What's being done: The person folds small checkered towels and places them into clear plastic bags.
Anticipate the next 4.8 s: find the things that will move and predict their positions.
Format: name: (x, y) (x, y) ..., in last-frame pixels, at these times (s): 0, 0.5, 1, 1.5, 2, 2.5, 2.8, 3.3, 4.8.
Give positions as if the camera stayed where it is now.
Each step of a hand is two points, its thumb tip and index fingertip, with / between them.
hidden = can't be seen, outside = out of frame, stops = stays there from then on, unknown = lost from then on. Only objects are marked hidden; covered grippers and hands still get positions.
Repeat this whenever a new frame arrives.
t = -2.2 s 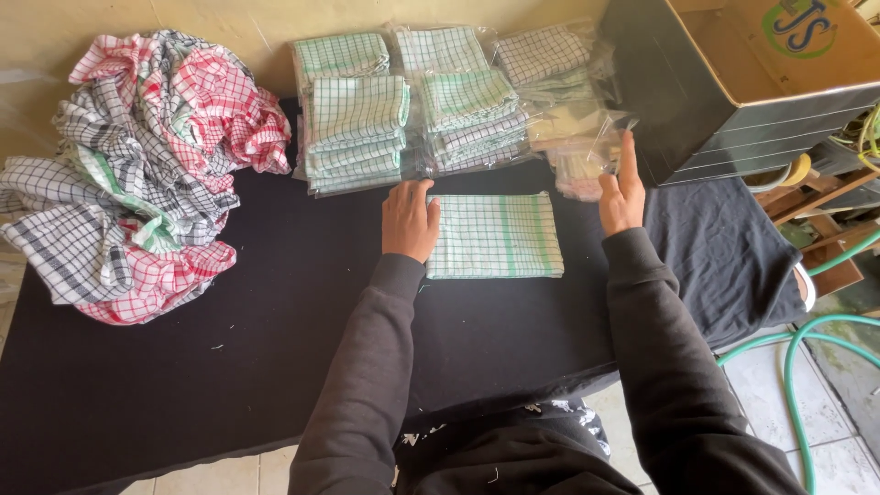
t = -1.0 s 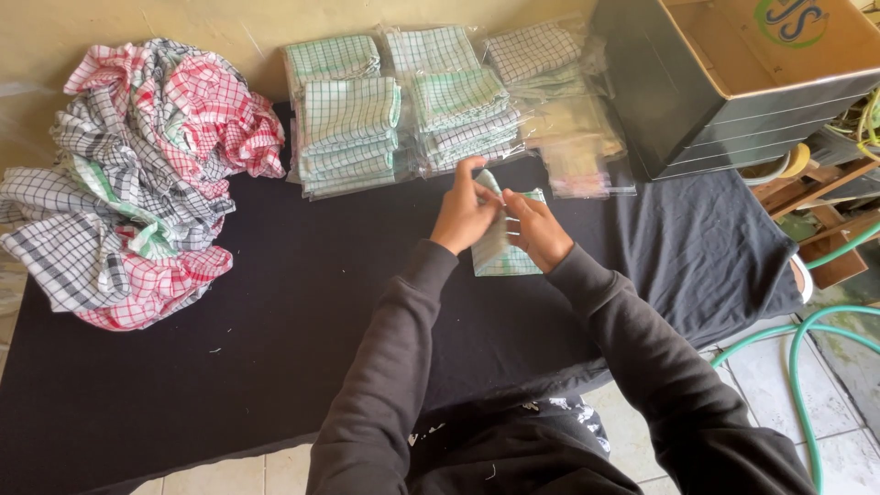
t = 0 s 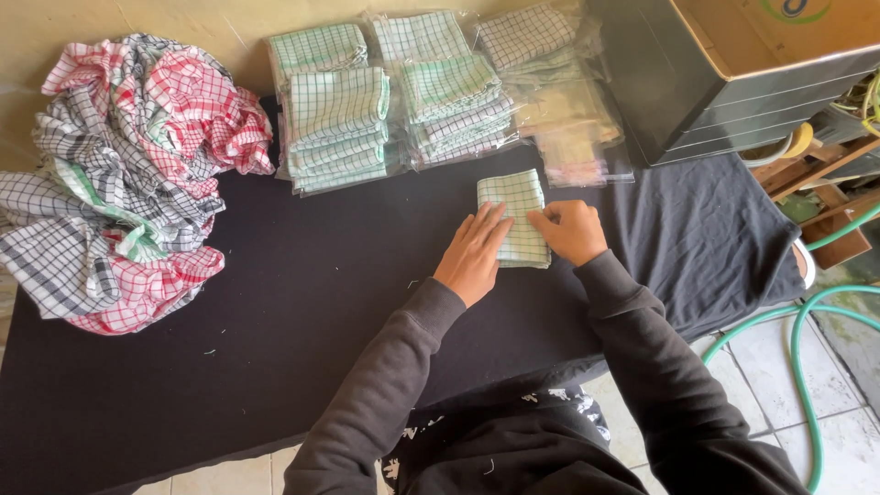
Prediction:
clear plastic bag: (580, 133) (580, 133) (580, 133) (580, 133) (581, 126) (568, 91) (506, 121) (447, 182) (443, 186)
left hand: (493, 259)/(510, 222) (498, 262)/(517, 239) (507, 283)/(521, 254) (482, 233)/(490, 212) (478, 225)/(484, 208) (450, 162)/(432, 137) (425, 164)/(431, 149) (397, 165)/(400, 163) (393, 163)/(399, 173)
right hand: (534, 214)/(543, 223) (500, 224)/(485, 199) (499, 219)/(485, 191) (561, 166)/(573, 143) (611, 149)/(622, 106) (569, 125)/(557, 89) (506, 130)/(485, 124) (472, 177)/(469, 189) (485, 187)/(447, 187)

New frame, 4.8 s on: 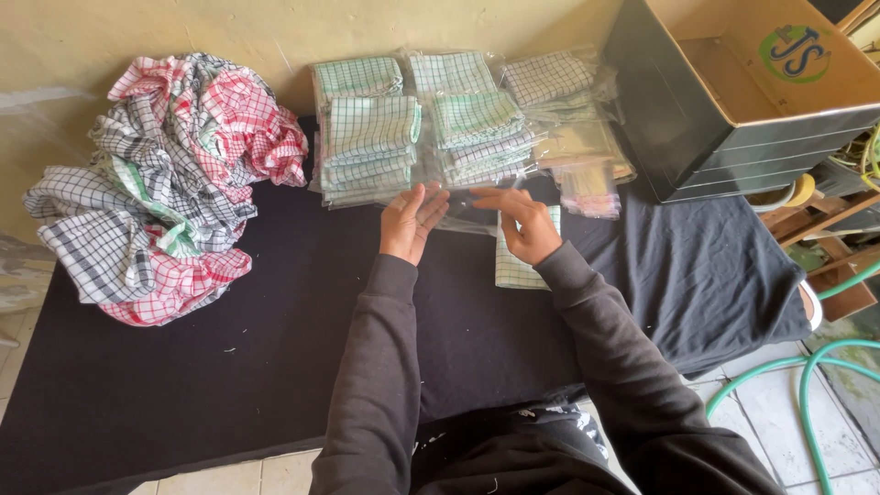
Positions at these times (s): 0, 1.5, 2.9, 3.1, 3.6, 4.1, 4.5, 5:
clear plastic bag: (467, 206) (456, 211) (459, 200) (461, 193) (467, 191) (463, 188) (438, 198) (446, 203)
left hand: (422, 182)/(426, 192) (418, 187)/(442, 182) (421, 186)/(425, 200) (415, 185)/(418, 200) (433, 187)/(439, 205) (455, 203)/(455, 171) (431, 180)/(411, 159) (426, 187)/(421, 156)
right hand: (508, 209)/(472, 206) (478, 220)/(451, 209) (474, 227)/(450, 210) (468, 232)/(455, 200) (472, 226)/(464, 186) (464, 227)/(482, 169) (463, 228)/(455, 199) (535, 210)/(556, 193)

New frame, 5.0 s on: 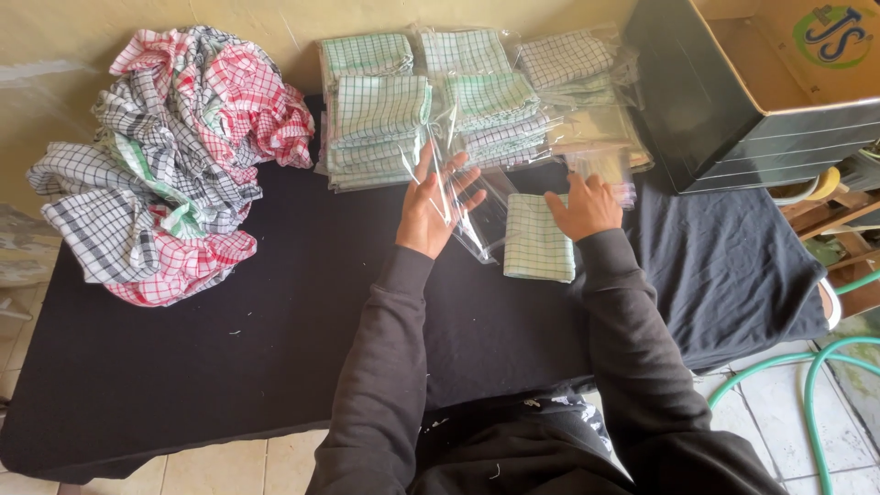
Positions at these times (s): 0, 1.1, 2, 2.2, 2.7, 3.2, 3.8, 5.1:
green and white checkered towel: (539, 238) (544, 225) (548, 224) (523, 242) (503, 227) (494, 234) (492, 234) (486, 232)
clear plastic bag: (455, 190) (438, 177) (415, 171) (425, 175) (450, 159) stops
left hand: (434, 173)/(430, 140) (395, 168)/(394, 132) (380, 165)/(358, 143) (395, 173)/(383, 137) (433, 183)/(427, 145) (454, 187)/(442, 138) (461, 184)/(459, 153) (474, 197)/(466, 160)
right hand: (546, 198)/(568, 181) (554, 214)/(582, 183) (547, 180)/(542, 186) (511, 200)/(511, 207) (502, 181)/(501, 200) (487, 192)/(482, 213) (499, 186)/(489, 197) (496, 188)/(486, 198)

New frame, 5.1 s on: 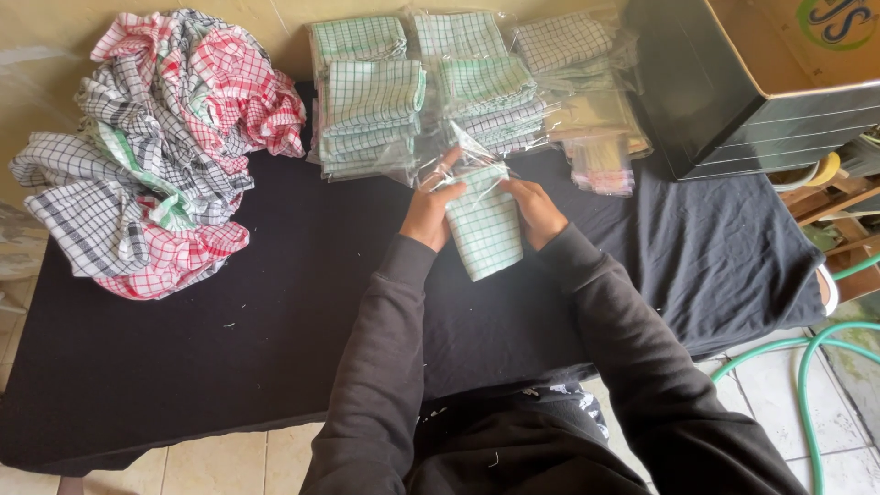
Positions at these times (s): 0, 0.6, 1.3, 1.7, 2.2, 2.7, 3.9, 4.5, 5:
green and white checkered towel: (483, 221) (482, 217) (500, 211) (491, 209) (495, 209) (484, 202) (482, 193) (445, 168) (454, 163)
clear plastic bag: (440, 143) (419, 138) (433, 135) (432, 131) (443, 132) (431, 129) (471, 143) (421, 144) (424, 141)
left hand: (470, 185)/(462, 148) (458, 189)/(458, 155) (471, 185)/(479, 147) (465, 184)/(476, 150) (474, 186)/(490, 153) (469, 170)/(475, 162) (480, 188)/(482, 170) (422, 156)/(434, 142) (449, 163)/(475, 145)
right hand: (493, 177)/(484, 186) (491, 187)/(490, 200) (517, 165)/(517, 193) (514, 172)/(506, 179) (516, 170)/(522, 168) (514, 177)/(521, 171) (524, 174)/(533, 167) (469, 210)/(460, 182) (501, 185)/(477, 169)

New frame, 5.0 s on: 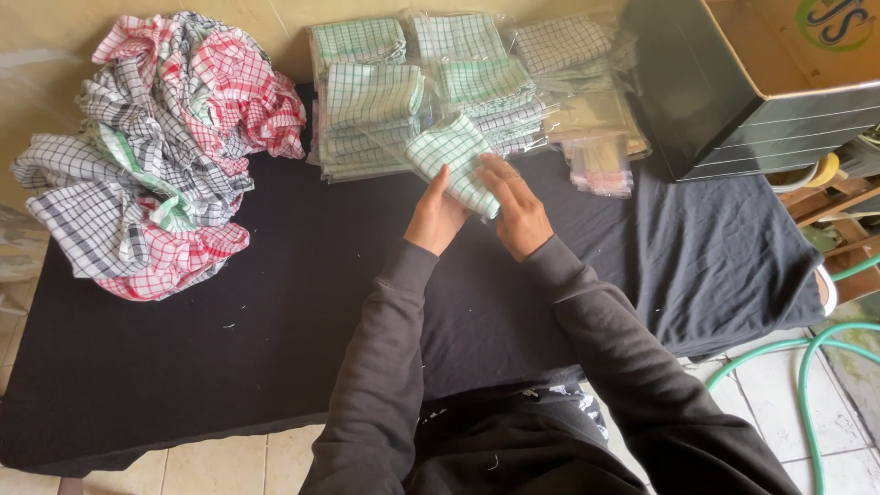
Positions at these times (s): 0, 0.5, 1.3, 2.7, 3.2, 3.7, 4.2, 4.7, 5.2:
green and white checkered towel: (454, 164) (484, 150) (487, 170) (486, 167) (487, 166) (490, 162) (493, 161) (478, 156) (471, 160)
clear plastic bag: (424, 142) (465, 126) (470, 153) (474, 156) (473, 154) (481, 157) (488, 158) (479, 157) (477, 164)
left hand: (449, 164)/(475, 145) (399, 138)/(433, 132) (453, 167)/(425, 152) (418, 155)/(437, 141) (413, 154)/(424, 141) (413, 152)/(419, 140) (461, 165)/(455, 146) (459, 168)/(451, 153) (446, 163)/(450, 142)
right hand: (501, 186)/(477, 170) (509, 176)/(491, 159) (504, 177)/(497, 173) (495, 166)/(496, 165) (501, 168)/(500, 165) (503, 162)/(502, 160) (506, 157)/(505, 154) (494, 183)/(494, 174) (481, 181)/(485, 181)

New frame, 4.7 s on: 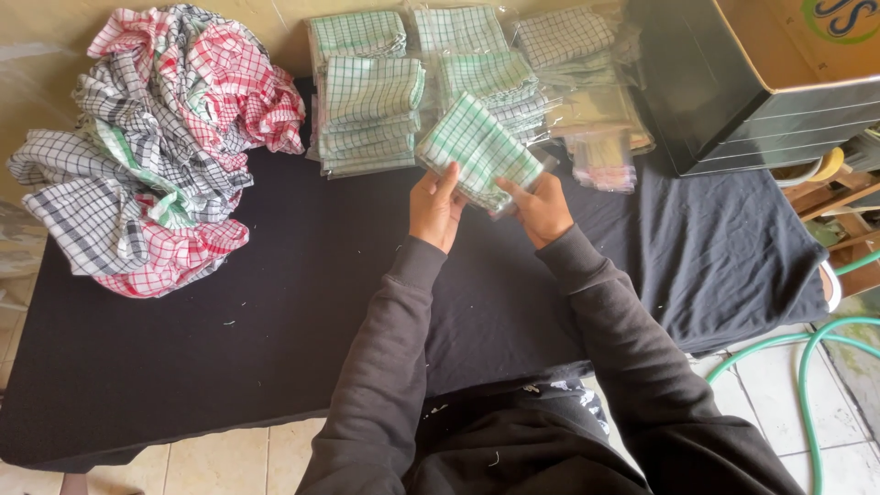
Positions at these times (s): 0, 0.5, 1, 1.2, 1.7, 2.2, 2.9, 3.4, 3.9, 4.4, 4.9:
green and white checkered towel: (478, 151) (472, 156) (472, 153) (454, 153) (441, 155) (439, 158) (445, 161) (430, 177) (425, 176) (438, 178) (472, 149)
clear plastic bag: (480, 153) (477, 160) (477, 158) (460, 157) (450, 159) (446, 165) (454, 171) (440, 184) (436, 184) (448, 185) (478, 155)
left hand: (460, 164)/(452, 149) (446, 158)/(450, 137) (471, 170)/(471, 147) (446, 157)/(455, 144) (431, 154)/(440, 141) (415, 148)/(420, 136) (369, 156)/(418, 121) (385, 147)/(429, 125) (379, 146)/(428, 125) (389, 144)/(435, 128) (437, 149)/(425, 135)
right hand: (495, 178)/(495, 169) (482, 177)/(486, 177) (485, 172)/(488, 178) (498, 171)/(500, 176) (499, 195)/(475, 185) (486, 206)/(450, 195) (474, 214)/(454, 172) (458, 219)/(435, 203) (478, 223)/(438, 196) (473, 214)/(450, 179) (496, 182)/(482, 164)

